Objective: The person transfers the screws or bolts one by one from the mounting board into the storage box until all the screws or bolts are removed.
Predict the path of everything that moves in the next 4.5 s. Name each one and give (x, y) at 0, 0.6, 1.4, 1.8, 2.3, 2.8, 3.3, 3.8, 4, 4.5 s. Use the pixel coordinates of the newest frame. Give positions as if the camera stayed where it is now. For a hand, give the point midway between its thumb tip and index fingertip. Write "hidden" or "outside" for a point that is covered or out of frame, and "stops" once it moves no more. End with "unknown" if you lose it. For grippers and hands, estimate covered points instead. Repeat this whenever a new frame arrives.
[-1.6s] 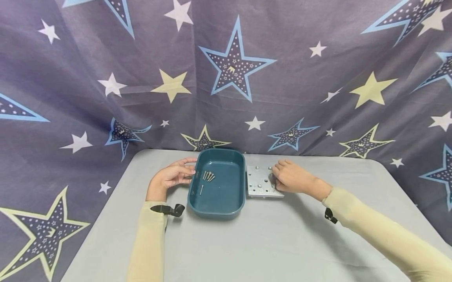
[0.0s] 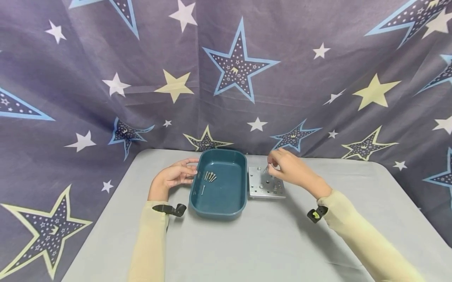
small silver screw: (267, 168) (257, 162) (232, 158) (224, 161) (217, 167) (214, 172) (216, 177) stops
right hand: (264, 165) (255, 160) (231, 152) (222, 155) (214, 160) (210, 167) (213, 172) (216, 174) stops

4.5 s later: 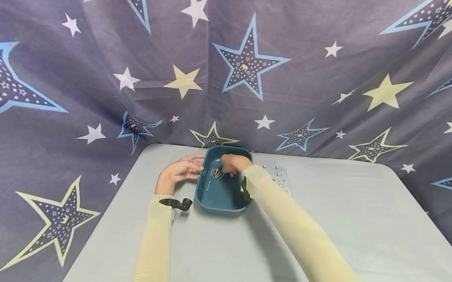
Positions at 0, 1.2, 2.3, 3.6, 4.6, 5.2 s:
right hand: (222, 172) (220, 169) (218, 166) (268, 166) (276, 170) (276, 169)

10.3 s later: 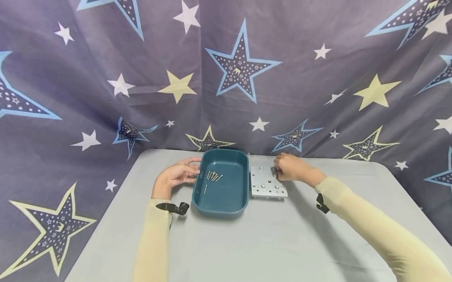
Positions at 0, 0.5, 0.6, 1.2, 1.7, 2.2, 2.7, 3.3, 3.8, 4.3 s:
small silver screw: hidden hidden hidden hidden hidden hidden hidden (280, 168) (273, 161) (261, 151)
right hand: (275, 172) (275, 172) (275, 172) (272, 169) (272, 168) (271, 167) (273, 167) (276, 168) (271, 158) (260, 148)

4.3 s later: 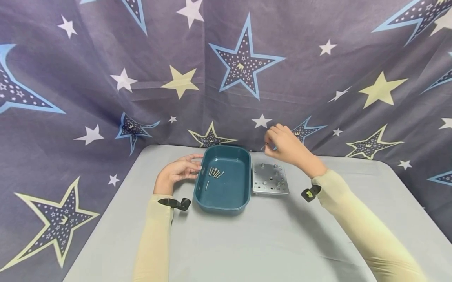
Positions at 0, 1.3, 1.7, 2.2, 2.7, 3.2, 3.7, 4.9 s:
small silver screw: (263, 148) (229, 164) (226, 173) (225, 177) (222, 181) stops
right hand: (263, 144) (227, 159) (223, 166) (221, 172) stops

